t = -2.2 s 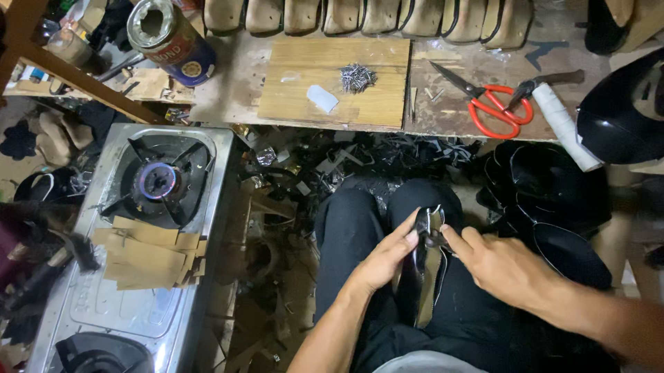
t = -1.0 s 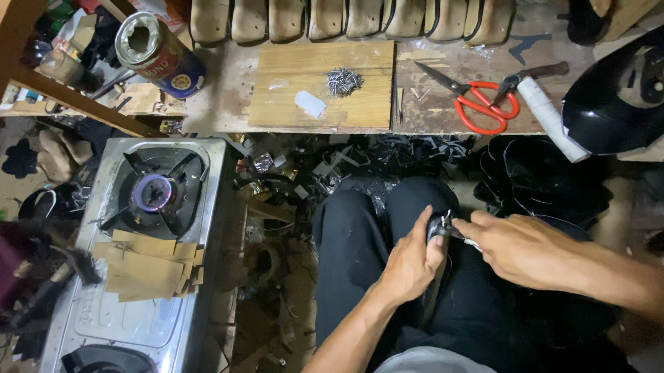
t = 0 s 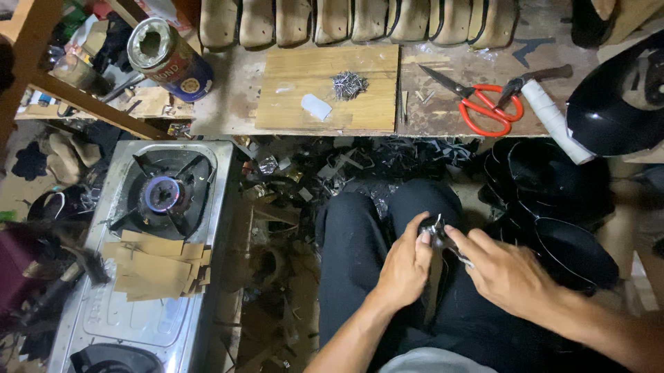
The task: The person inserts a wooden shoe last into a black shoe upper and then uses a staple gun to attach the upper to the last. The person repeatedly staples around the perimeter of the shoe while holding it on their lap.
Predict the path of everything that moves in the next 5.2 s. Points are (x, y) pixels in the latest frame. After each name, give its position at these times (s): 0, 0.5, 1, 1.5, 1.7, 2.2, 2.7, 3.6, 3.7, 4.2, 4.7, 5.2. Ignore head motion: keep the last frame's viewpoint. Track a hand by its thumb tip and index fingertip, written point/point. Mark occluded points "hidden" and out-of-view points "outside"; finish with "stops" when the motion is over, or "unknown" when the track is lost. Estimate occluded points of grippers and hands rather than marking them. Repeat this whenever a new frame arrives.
black shoe upper on wooden last: (432, 271) (431, 275) (434, 279) (437, 281) (438, 282) (428, 284) (422, 285) (414, 277) stops
pincers with white-wrapped handles: (462, 257) (458, 264) (464, 267) (481, 282) (479, 274) (461, 290) (444, 290) (459, 341) stops
hammer with white-wrapped handle: (550, 114) (550, 114) (550, 114) (550, 114) (550, 114) (550, 114) (550, 114) (553, 110) (553, 111) (580, 109) (525, 273) (447, 255)
left hand: (426, 234)/(425, 214) (425, 242)/(429, 219) (430, 247)/(433, 220) (436, 264)/(428, 235) (437, 270)/(428, 236) (418, 267)/(422, 234) (408, 246)/(420, 235) (400, 233)/(397, 212) (403, 233)/(402, 216) (409, 235)/(411, 220) (411, 234)/(413, 221) (411, 237)/(408, 218)
right hand: (464, 265)/(446, 222) (465, 276)/(448, 230) (471, 276)/(463, 239) (477, 289)/(479, 291) (486, 284)/(478, 279) (451, 289)/(445, 265) (439, 293)/(439, 269) (518, 112)/(545, 88) (523, 116)/(553, 99) (572, 115)/(571, 112) (501, 277)/(486, 272) (439, 267)/(441, 260)

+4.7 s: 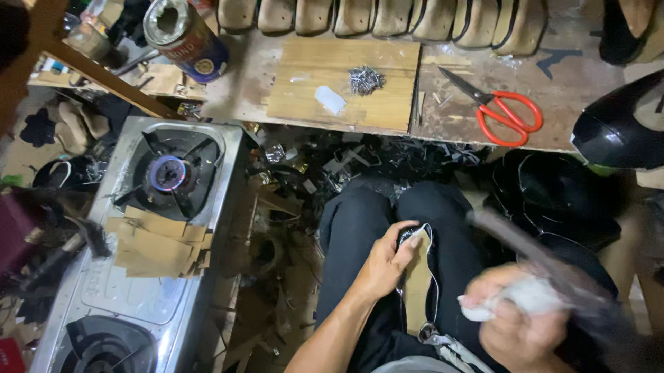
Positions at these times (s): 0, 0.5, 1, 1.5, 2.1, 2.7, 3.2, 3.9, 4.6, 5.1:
black shoe upper on wooden last: (417, 281) (414, 282) (414, 277) (411, 279) (412, 277) (412, 278) (409, 282) (395, 285) (423, 296) (443, 303)
pincers with white-wrapped handles: (454, 351) (454, 351) (454, 351) (454, 351) (454, 351) (454, 351) (454, 351) (439, 339) (509, 330) (508, 332)
hammer with white-wrapped handle: (531, 296) (449, 266) (537, 333) (456, 271) (493, 338) (476, 280) (522, 156) (547, 123) stops
left hand: (414, 241)/(417, 227) (414, 244)/(412, 224) (377, 208)/(424, 217) (376, 209)/(422, 218) (367, 207)/(421, 212) (368, 210)/(419, 214) (395, 224)/(414, 219) (383, 233)/(383, 233) (432, 286)/(428, 261) (454, 304)/(445, 272)
right hand: (505, 297)/(489, 289) (439, 276)/(442, 269) (463, 299)/(463, 279) (444, 274)/(450, 263) (450, 316)/(445, 294) (464, 292)/(460, 277) (502, 169)/(529, 155) (435, 340)/(430, 311) (484, 341)/(456, 291) (493, 334)/(477, 327)

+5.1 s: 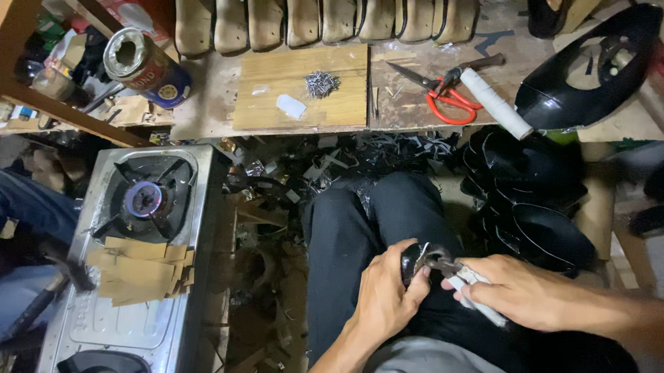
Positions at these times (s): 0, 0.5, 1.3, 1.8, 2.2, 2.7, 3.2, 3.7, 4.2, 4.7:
black shoe upper on wooden last: (415, 271) (427, 268) (383, 243) (349, 230) (359, 235) (374, 236) (371, 244) (374, 257) (367, 249) (369, 255)
pincers with white-wrapped handles: (467, 282) (468, 257) (418, 241) (352, 229) (365, 246) (395, 244) (383, 255) (402, 269) (379, 252) (397, 277)
left hand: (425, 271)/(413, 243) (434, 272)/(421, 239) (396, 237)/(377, 206) (331, 214)/(332, 184) (335, 223)/(346, 195) (359, 230)/(366, 199) (356, 232)/(362, 203) (375, 248)/(364, 217) (359, 247)/(362, 210) (365, 251)/(358, 221)
right hand: (465, 293)/(452, 291) (492, 271)/(467, 256) (436, 248)/(416, 213) (386, 230)/(370, 205) (390, 247)/(378, 217) (435, 244)/(399, 212) (404, 259)/(388, 220) (427, 272)/(401, 242) (409, 254)/(383, 219) (404, 273)/(391, 257)

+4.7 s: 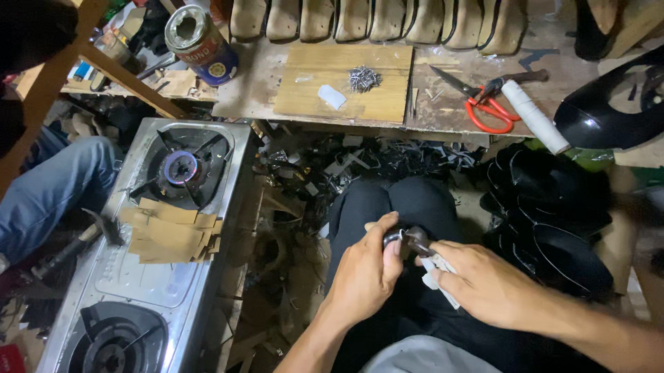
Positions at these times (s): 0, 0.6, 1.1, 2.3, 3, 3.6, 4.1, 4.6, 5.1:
black shoe upper on wooden last: (399, 250) (393, 247) (396, 250) (390, 256) (387, 253) (387, 250) (385, 253) (385, 254) (394, 260)
pincers with white-wrapped handles: (436, 267) (422, 266) (417, 266) (408, 290) (413, 285) (405, 291) (408, 295) (407, 293) (416, 297)
left hand: (397, 245)/(392, 216) (388, 241)/(388, 213) (383, 250)/(388, 223) (371, 258)/(372, 233) (373, 259)/(377, 233) (369, 268)/(373, 240) (369, 271)/(371, 241) (370, 263)/(372, 236) (387, 267)/(385, 237)
right hand: (430, 273)/(418, 257) (420, 274)/(410, 236) (414, 276)/(410, 243) (403, 302)/(399, 293) (402, 287)/(408, 294) (403, 300)/(400, 303) (399, 299)/(410, 314) (400, 297)/(402, 306) (416, 308)/(408, 283)

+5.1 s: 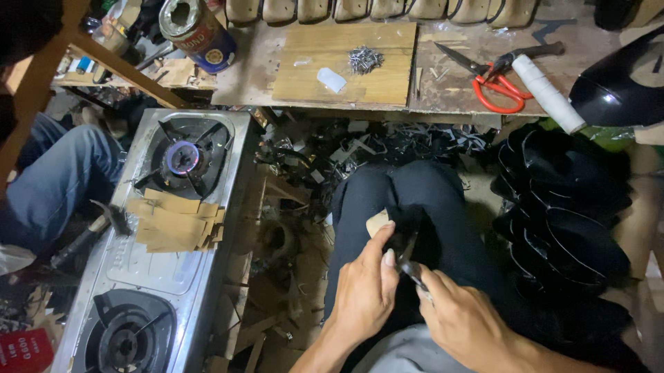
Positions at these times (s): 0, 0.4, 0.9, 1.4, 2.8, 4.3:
black shoe upper on wooden last: (397, 247) (396, 247) (403, 249) (393, 242) (384, 239) (402, 230)
pincers with white-wrapped handles: (421, 284) (418, 289) (445, 299) (406, 283) (388, 263) (430, 284)
hammer with white-wrapped handle: (542, 88) (542, 88) (542, 88) (542, 88) (542, 88) (587, 226)
left hand: (390, 254)/(388, 223) (383, 253)/(382, 223) (411, 283)/(406, 235) (378, 260)/(382, 230) (357, 241)/(361, 226) (396, 151)/(418, 178)
right hand: (421, 295)/(413, 270) (413, 294)/(407, 286) (439, 303)/(430, 277) (404, 289)/(402, 277) (381, 263)/(391, 259) (512, 204)/(513, 184)

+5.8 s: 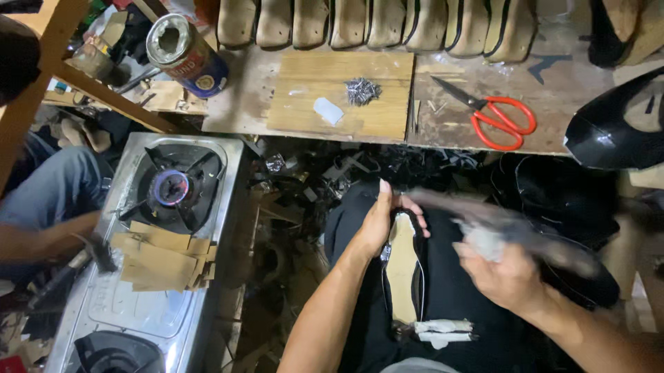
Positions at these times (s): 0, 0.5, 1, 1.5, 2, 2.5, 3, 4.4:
black shoe upper on wooden last: (403, 271) (402, 269) (395, 282) (381, 294) (366, 292) (369, 294) (383, 298) (420, 289)
hammer with white-wrapped handle: (488, 243) (460, 243) (518, 263) (440, 282) (443, 300) (449, 299) (461, 215) (549, 124)
left hand: (381, 183)/(420, 214) (387, 185)/(419, 218) (362, 222)/(402, 235) (336, 245)/(375, 258) (306, 250)/(341, 259) (313, 249)/(348, 261) (344, 252)/(378, 268) (338, 213)/(374, 205)
right hand: (454, 249)/(465, 235) (455, 265)/(459, 239) (500, 279)/(494, 250) (438, 306)/(438, 279) (428, 306)/(430, 299) (437, 311)/(430, 303) (457, 242)/(467, 206) (455, 327)/(446, 288)

